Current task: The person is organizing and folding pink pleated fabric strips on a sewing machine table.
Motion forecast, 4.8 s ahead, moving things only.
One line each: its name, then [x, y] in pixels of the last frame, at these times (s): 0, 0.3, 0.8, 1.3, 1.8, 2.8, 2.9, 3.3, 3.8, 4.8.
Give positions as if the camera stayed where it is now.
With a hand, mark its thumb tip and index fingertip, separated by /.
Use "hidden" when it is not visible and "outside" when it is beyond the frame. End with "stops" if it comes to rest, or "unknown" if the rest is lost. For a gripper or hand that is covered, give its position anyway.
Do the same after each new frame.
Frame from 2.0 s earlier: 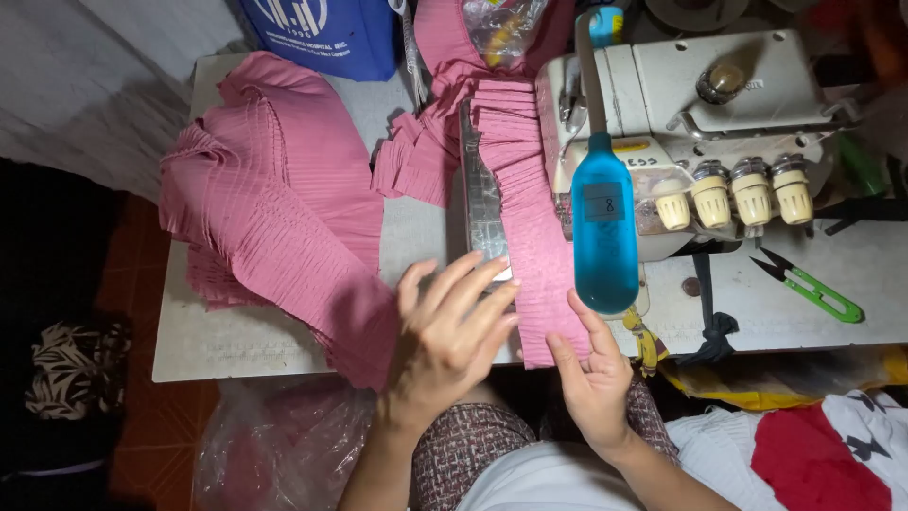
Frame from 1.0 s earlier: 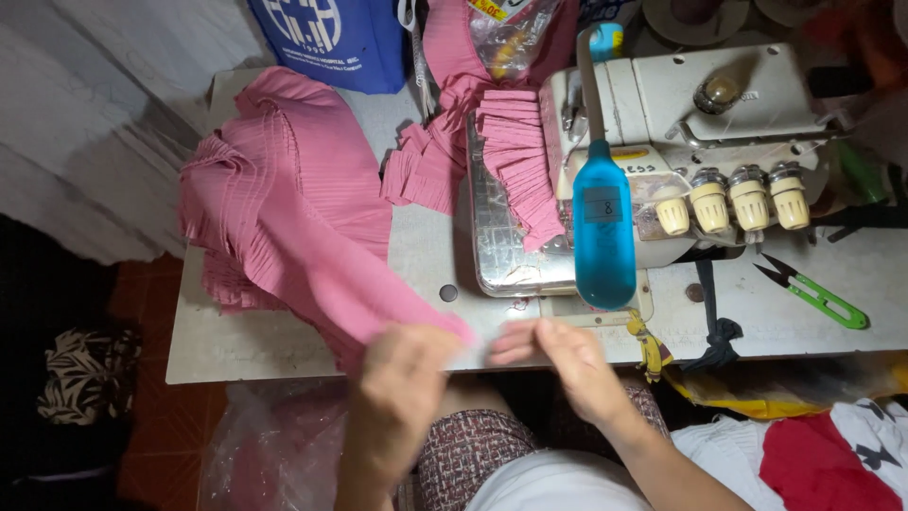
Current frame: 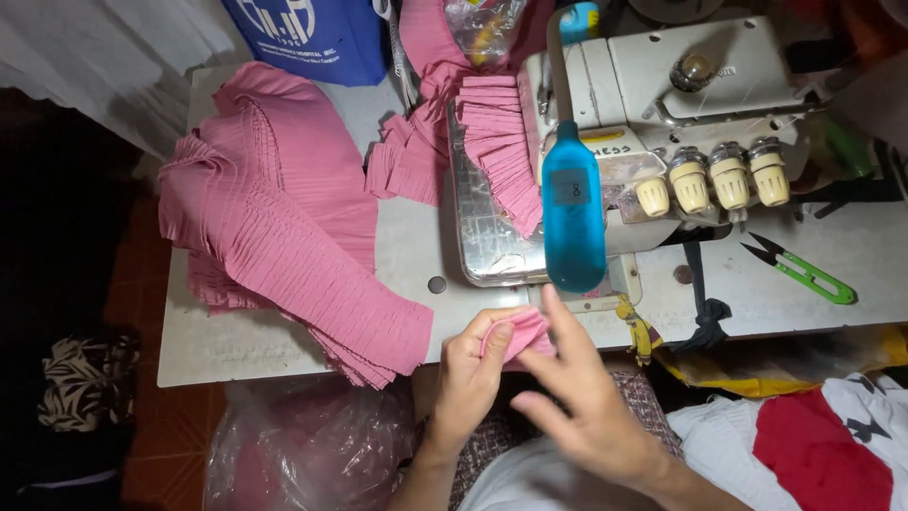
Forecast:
pink pleated strip: [521, 334] [529, 341] [561, 386] [546, 321] [541, 329] [534, 325] [533, 324] [531, 300] [520, 278] [525, 229]
left hand: [514, 328]/[526, 312] [485, 270]/[528, 274] [519, 340]/[513, 325] [515, 232]/[529, 226] [517, 220]/[521, 216] [531, 254]/[527, 213] [531, 250]/[527, 208] [527, 189]/[514, 146] [446, 302]/[418, 282] [329, 306]/[254, 308]
right hand: [522, 386]/[510, 343] [537, 353]/[532, 326] [571, 377]/[553, 371] [549, 340]/[536, 312] [544, 352]/[528, 325] [532, 361]/[527, 330] [532, 361]/[528, 330] [538, 373]/[567, 317] [533, 372]/[535, 344] [544, 290]/[553, 262]

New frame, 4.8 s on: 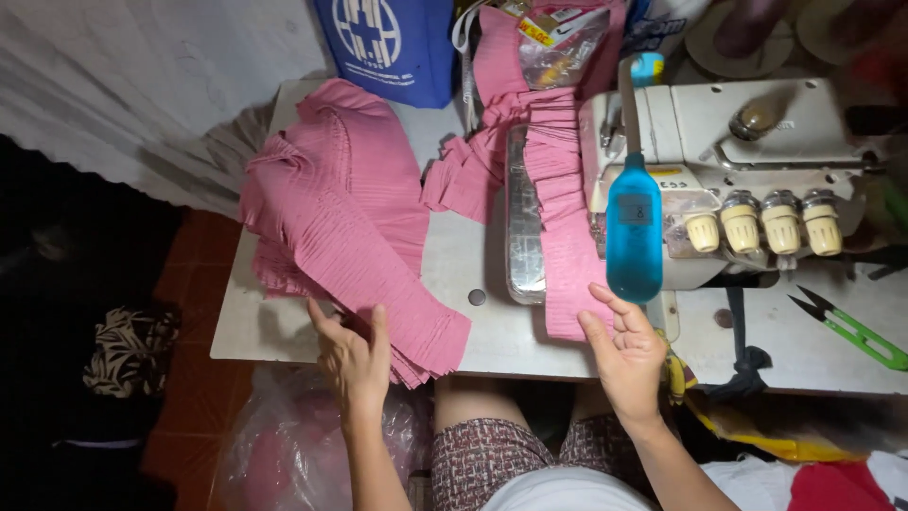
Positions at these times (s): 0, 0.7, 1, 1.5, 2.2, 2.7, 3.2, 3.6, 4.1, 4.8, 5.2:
stack of pink pleated strips: [338, 248] [336, 246] [335, 252] [341, 277] [353, 364] [395, 197] [442, 281] [403, 281] [406, 265] [405, 296] [397, 268]
pink pleated strip: [570, 255] [569, 235] [566, 222] [554, 198] stops
left hand: [378, 305]/[309, 299] [402, 323]/[360, 333] [403, 324]/[366, 337] [390, 360]/[352, 340] [314, 331]/[308, 315] [296, 55]/[314, 43] [420, 180]/[408, 157] [384, 184]/[391, 183] [368, 130]/[309, 82] [482, 207]/[452, 178] [464, 328]/[476, 332]
right hand: [584, 316]/[595, 290] [588, 312]/[592, 280] [569, 306]/[585, 260] [450, 303]/[402, 320] outside/[437, 465] [440, 294]/[438, 248] [459, 392]/[467, 355] [428, 396]/[429, 371] [422, 381]/[432, 362] [452, 417]/[445, 374] [524, 363]/[493, 357]

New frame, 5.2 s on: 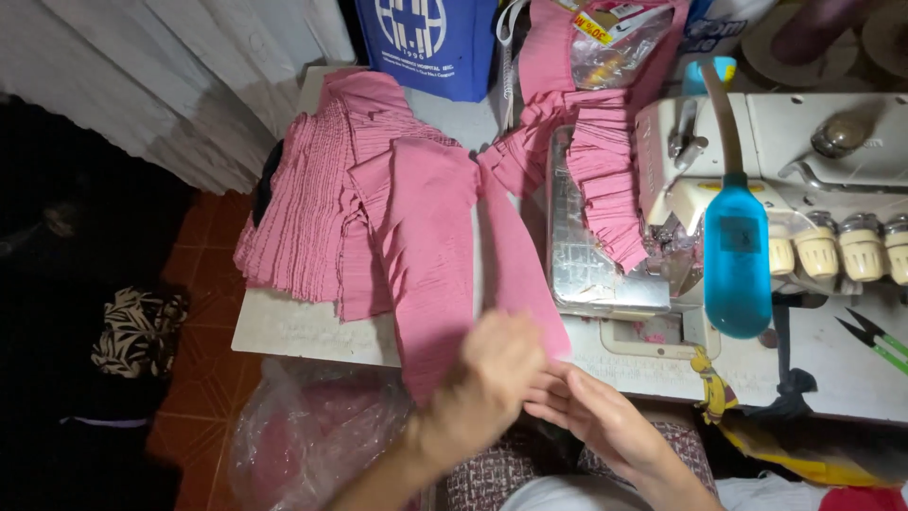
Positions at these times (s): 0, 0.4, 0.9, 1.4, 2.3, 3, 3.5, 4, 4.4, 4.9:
stack of pink pleated strips: [430, 263] [430, 263] [430, 263] [446, 297] [481, 241] stops
pink pleated strip: [518, 270] [531, 373] [616, 344] [623, 379] [655, 341] [642, 374] [621, 344] [621, 316] [613, 319] [618, 312]
pink pleated strip: hidden hidden hidden hidden hidden hidden hidden hidden [411, 248] [431, 249]
left hand: [513, 340]/[525, 345] outside outside [465, 196]/[477, 163] [523, 254]/[526, 243] [633, 316]/[644, 273] [568, 257]/[580, 252] [380, 142]/[383, 119] [372, 165]/[371, 143] [352, 145]/[353, 140]
right hand: [567, 377]/[531, 367] [505, 348]/[479, 341] [627, 246]/[591, 217] [607, 367]/[578, 350] [651, 310]/[633, 288] [620, 353]/[601, 340] [609, 371]/[592, 350] [611, 363]/[599, 336] stops

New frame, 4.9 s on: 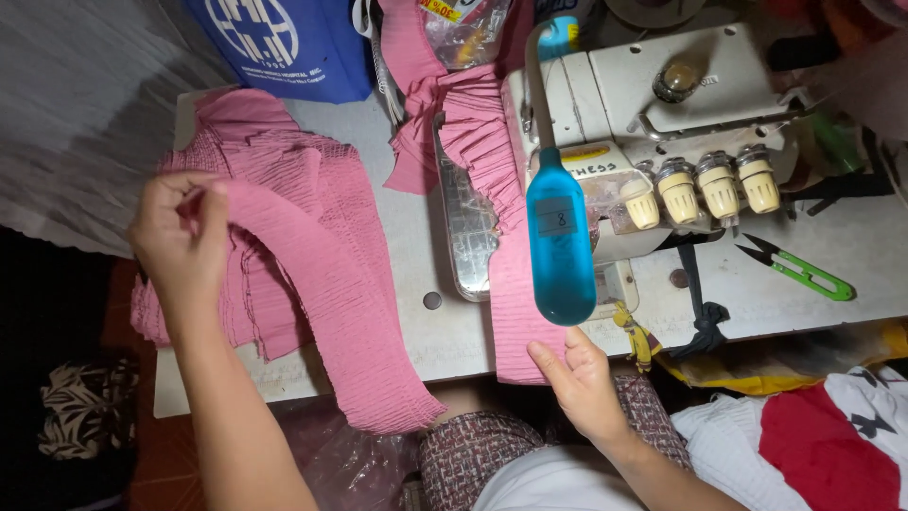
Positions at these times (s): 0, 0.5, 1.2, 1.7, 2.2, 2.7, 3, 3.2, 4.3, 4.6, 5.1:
pink pleated strip: [516, 305] [518, 303] [512, 238] [512, 238] hidden hidden hidden hidden hidden hidden hidden
pink pleated strip: [333, 277] [418, 456] [546, 354] [541, 354] [533, 343] [517, 290] [513, 290] [516, 297] [515, 300] [515, 293] [517, 277]
pink pleated strip: hidden hidden hidden hidden hidden hidden [329, 286] [331, 286] [597, 438] [546, 409] [560, 380]
left hand: [214, 189]/[211, 184] outside [543, 317]/[539, 315] [532, 258]/[528, 259] [511, 227]/[512, 230] [287, 176]/[281, 153] [272, 193]/[271, 187] [254, 177]/[245, 175] [582, 438]/[599, 430] [556, 397]/[535, 399] [548, 375]/[556, 372]
right hand: [531, 348]/[524, 322] [541, 361]/[549, 324] [558, 324]/[551, 303] [548, 349]/[571, 300] [552, 320]/[555, 292] [537, 332]/[532, 309] [533, 333]/[529, 310] [535, 336]/[531, 311] [532, 326]/[535, 305] [533, 331]/[535, 309] [545, 323]/[546, 321]

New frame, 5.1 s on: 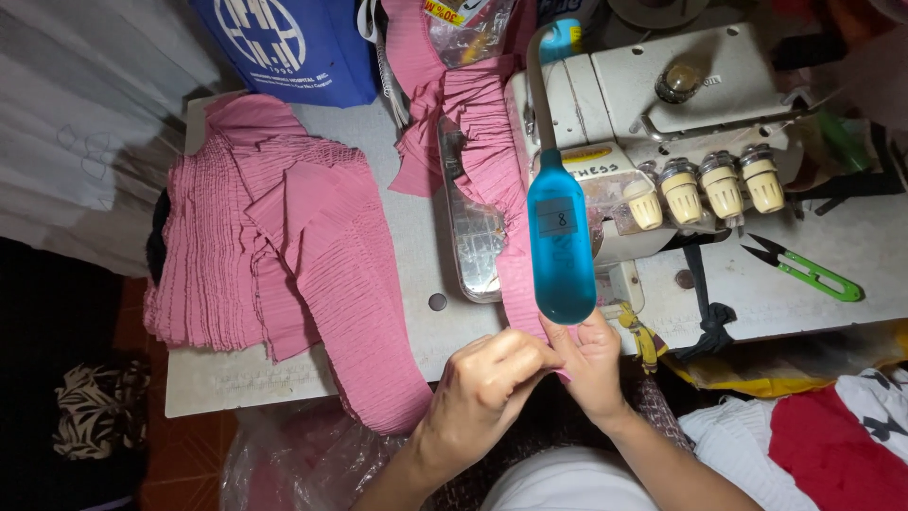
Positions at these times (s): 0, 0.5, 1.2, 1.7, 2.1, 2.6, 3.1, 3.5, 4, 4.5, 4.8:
pink pleated strip: [518, 270] [509, 218] hidden hidden hidden hidden hidden hidden hidden hidden hidden
pink pleated strip: [560, 372] [540, 347] [534, 337] [522, 291] [524, 285] [514, 287] [529, 301] [517, 285] [513, 279] [514, 275] [511, 258]
pink pleated strip: hidden hidden hidden hidden hidden [344, 294] [471, 352] [453, 321] [461, 361] [559, 441] [564, 422]
chain of sewn pink strips: [454, 116] [454, 116] [454, 116] [454, 116] [454, 116] [454, 116] [454, 116] [422, 113] [426, 140] stops
left hand: [548, 366]/[556, 363] [551, 296]/[533, 302] [517, 221]/[523, 227] [329, 191]/[315, 169] [372, 212]/[354, 176] [292, 180]/[284, 177] [517, 244]/[508, 245] [407, 171]/[403, 114] [467, 390]/[471, 374] [527, 442]/[543, 451] [548, 432]/[552, 429]
right hand: [546, 317]/[547, 315] [563, 302]/[543, 296] [557, 316]/[580, 279] [541, 325]/[538, 303] [535, 327]/[534, 302] [536, 327]/[534, 298] [534, 334]/[535, 312] [535, 333]/[535, 309] [535, 335]/[544, 295] [540, 330]/[548, 298] [544, 312]/[545, 278]

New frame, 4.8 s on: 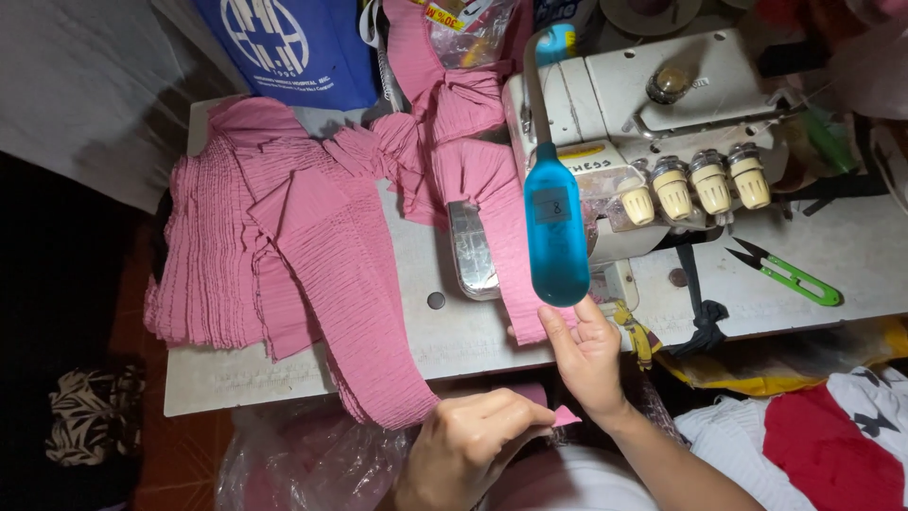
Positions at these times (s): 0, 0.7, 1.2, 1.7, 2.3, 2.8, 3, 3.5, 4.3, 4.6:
pink pleated strip: [511, 255] [486, 190] hidden hidden hidden hidden hidden hidden hidden hidden
pink pleated strip: [563, 416] [535, 340] [526, 333] [514, 286] [514, 284] [512, 284] [515, 289] [516, 281] [500, 193] hidden
pink pleated strip: hidden hidden hidden hidden [356, 291] [399, 346] [416, 384] [582, 409] [528, 340] [525, 331]
left hand: [547, 422]/[551, 420] [536, 270]/[528, 275] [515, 207]/[514, 206] [329, 187]/[328, 183] [317, 194]/[308, 180] [399, 301]/[402, 296] [540, 495]/[548, 474] [568, 410]/[581, 405] [532, 260]/[529, 257] [527, 222]/[526, 228]
right hand: [542, 309]/[544, 275] [572, 299]/[553, 273] [544, 317]/[573, 277] [534, 324]/[533, 298] [534, 324]/[533, 297] [532, 329]/[535, 293] [533, 331]/[540, 295] [539, 328]/[544, 302] [544, 320]/[564, 276] [548, 316]/[578, 273]

